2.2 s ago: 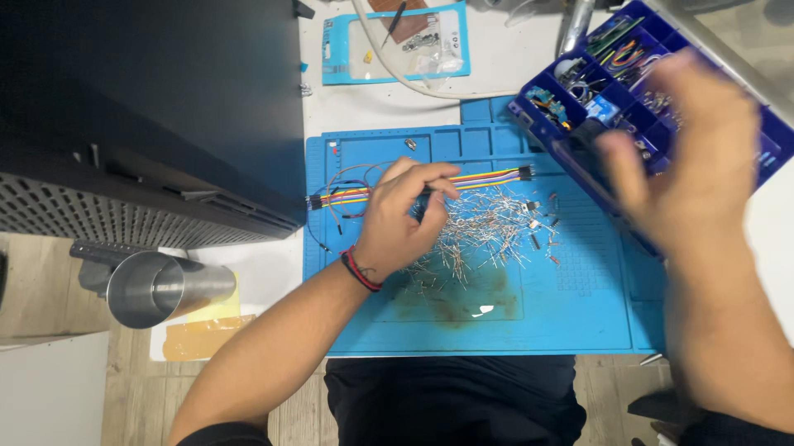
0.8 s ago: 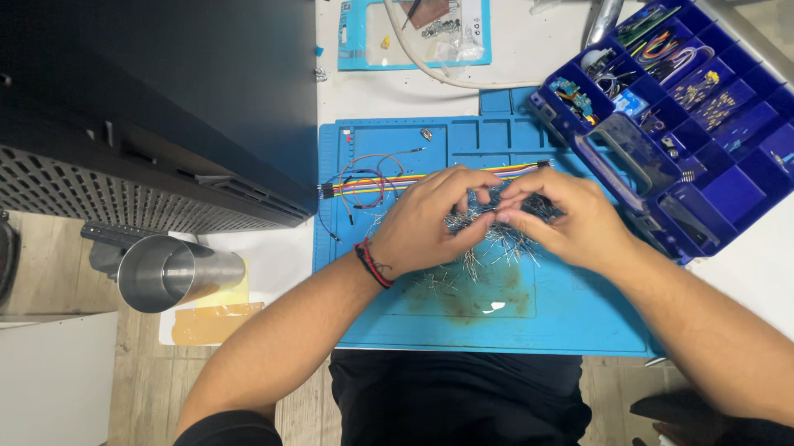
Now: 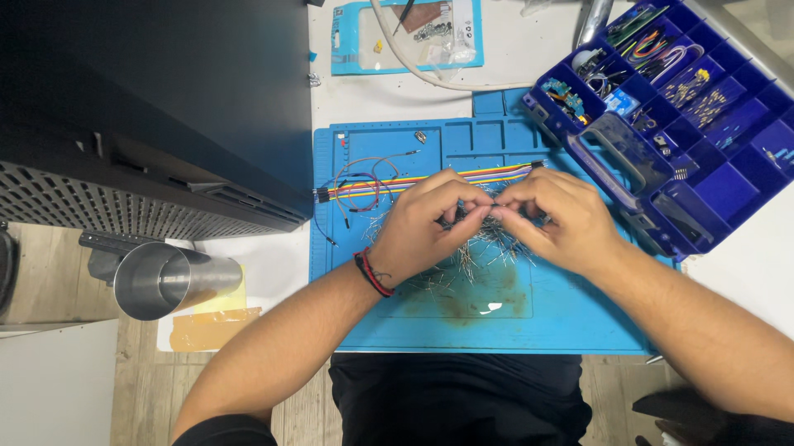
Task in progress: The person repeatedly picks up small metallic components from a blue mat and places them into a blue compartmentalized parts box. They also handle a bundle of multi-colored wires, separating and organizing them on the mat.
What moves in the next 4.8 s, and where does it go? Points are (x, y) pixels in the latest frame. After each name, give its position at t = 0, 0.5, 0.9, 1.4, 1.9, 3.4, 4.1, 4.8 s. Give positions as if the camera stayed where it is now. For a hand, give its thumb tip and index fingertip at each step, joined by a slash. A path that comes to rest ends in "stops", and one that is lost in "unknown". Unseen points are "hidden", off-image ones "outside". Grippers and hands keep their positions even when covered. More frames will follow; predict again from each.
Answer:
small component with thin metal leads: (493, 207) (497, 213) (499, 216) (499, 216) (503, 210) (503, 217) stops
left hand: (481, 209)/(488, 206) (494, 220)/(501, 203) (488, 212)/(496, 211) (490, 216)/(502, 215) (493, 219)/(503, 205) (488, 220)/(501, 216) stops
right hand: (496, 206)/(498, 204) (503, 207)/(507, 209) (502, 209)/(503, 216) (502, 212)/(505, 217) (506, 208)/(512, 211) (502, 219)/(507, 219) (508, 210)/(514, 212) (506, 216)/(510, 221)

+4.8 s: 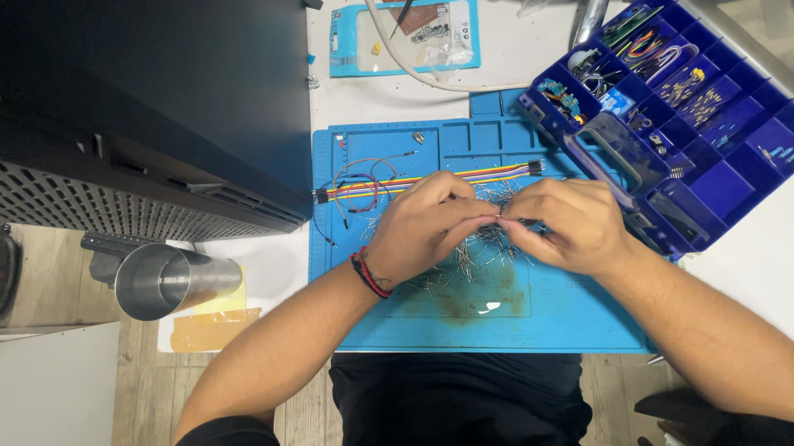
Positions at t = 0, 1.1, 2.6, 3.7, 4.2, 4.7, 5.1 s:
small component with thin metal leads: (500, 217) (497, 215) (491, 207) (706, 88) hidden hidden hidden
left hand: (485, 213)/(494, 209) (489, 218)/(494, 212) (485, 209)/(487, 207) (485, 204)/(482, 194) (482, 204)/(481, 194) (473, 196)/(475, 185) (420, 189)/(458, 156)
right hand: (501, 215)/(505, 219) (499, 211)/(502, 211) (493, 205)/(496, 206) (744, 70)/(730, 78) (766, 57)/outside (645, 227)/(706, 224) (498, 214)/(499, 195)

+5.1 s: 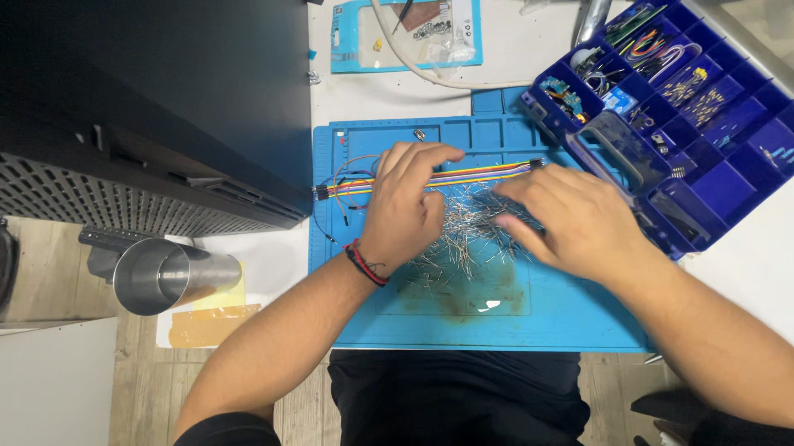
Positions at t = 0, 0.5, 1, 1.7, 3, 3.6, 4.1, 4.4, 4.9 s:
rainbow ribbon cable: (434, 177) (434, 177) (419, 180) (429, 179) (431, 180) (421, 177) (448, 171) (467, 174) (477, 181)
thin loose jumper wires: (351, 188) (351, 188) (351, 188) (370, 154) (396, 166) (363, 183) hidden hidden hidden
left hand: (422, 186)/(461, 153) (432, 193)/(439, 192) (341, 189)/(334, 183) (415, 164)/(412, 164) (407, 186)/(407, 185) (413, 255)/(391, 238) (445, 214)/(416, 190) (433, 197)/(405, 189) (448, 199)/(405, 195)
right hand: (500, 213)/(501, 194) (514, 190)/(480, 163) (511, 186)/(482, 167) (497, 192)/(487, 168) (491, 187)/(491, 179) (504, 173)/(499, 172) (531, 161)/(532, 168) (551, 161)/(560, 172) (566, 148)/(575, 173)

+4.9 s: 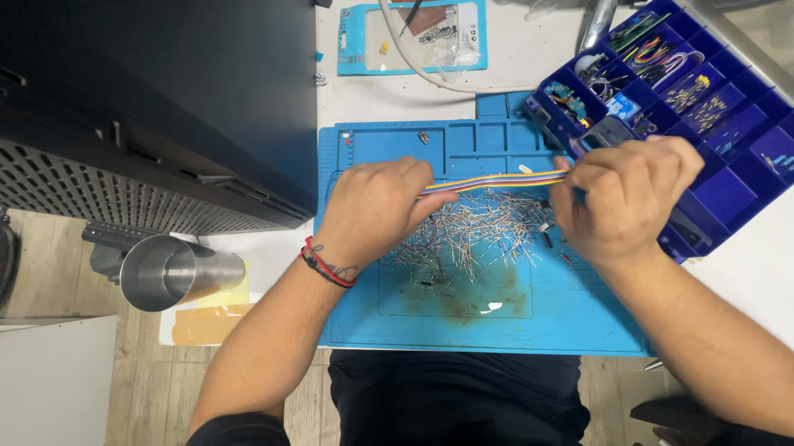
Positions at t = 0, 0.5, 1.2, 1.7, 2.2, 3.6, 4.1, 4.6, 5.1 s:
rainbow ribbon cable: (484, 182) (497, 163) (484, 222) (492, 227) (523, 208) (514, 217) (516, 241) (515, 242) (501, 236)
left hand: (454, 200)/(411, 195) (436, 182)/(399, 196) (446, 210)/(457, 195) (484, 228)/(487, 197) (494, 240)/(476, 229) (507, 256)/(515, 249) (512, 260)/(513, 252) (513, 268)/(516, 246) (502, 239)/(499, 225)
right hand: (572, 151)/(581, 176) (599, 159)/(604, 177) (524, 236)/(528, 226) (501, 249)/(507, 237) (525, 225)/(554, 178) (530, 273)/(518, 185) (497, 267)/(498, 209) (507, 252)/(495, 222) (490, 229)/(496, 209)

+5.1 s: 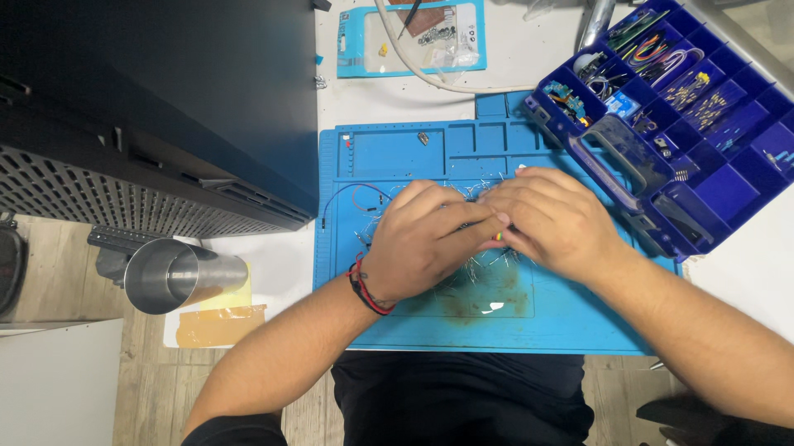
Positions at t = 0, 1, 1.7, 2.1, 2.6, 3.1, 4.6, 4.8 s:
rainbow ribbon cable: (500, 235) (502, 239) (661, 33) (656, 41) (647, 45) stops
left hand: (500, 238)/(498, 224) (497, 249)/(497, 235) (488, 247)/(484, 224) (489, 249)/(483, 228) (488, 251)/(480, 233) (487, 253)/(477, 236) (490, 254)/(469, 240) (491, 253)/(468, 242)
right hand: (489, 229)/(495, 209) (507, 216)/(489, 211) (717, 19)/(701, 5) (716, 20)/(685, 15) (685, 44)/(674, 40) (686, 33)/(661, 35) (654, 43)/(683, 36) (649, 46)/(681, 34)

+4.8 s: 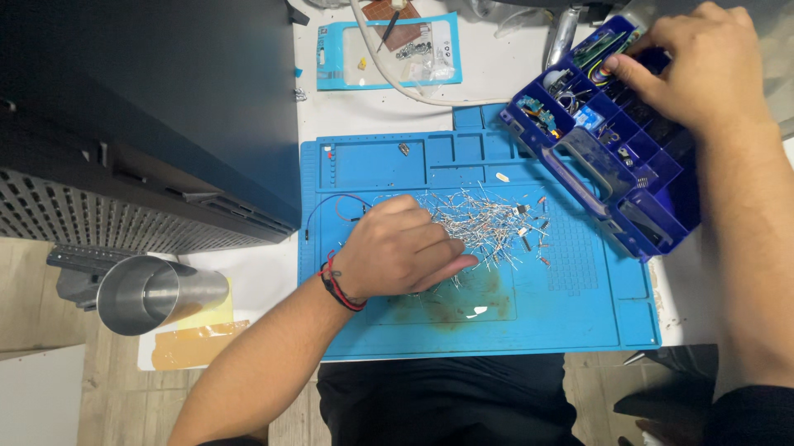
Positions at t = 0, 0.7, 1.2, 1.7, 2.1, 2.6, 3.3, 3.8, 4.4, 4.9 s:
thin loose jumper wires: (340, 204) (340, 204) (340, 204) (340, 204) (340, 204) (340, 204) (400, 216) (394, 179) (368, 185) (377, 184)
left hand: (477, 260)/(455, 250) (479, 262)/(454, 252) (477, 261)/(453, 251) (478, 263)/(452, 253) (477, 262)/(451, 253) (445, 217)/(428, 206) (398, 202)/(395, 210) (400, 177)/(387, 168) (402, 250)/(405, 239) (408, 209)/(402, 215)
right hand: (610, 66)/(638, 55) (611, 67)/(632, 49) (662, 22)/(659, 48) (629, 45)/(648, 55) (616, 57)/(635, 52) (622, 96)/(617, 80) (448, 229)/(443, 213) (455, 225)/(447, 214) (449, 258)/(446, 250) (432, 285)/(418, 265)

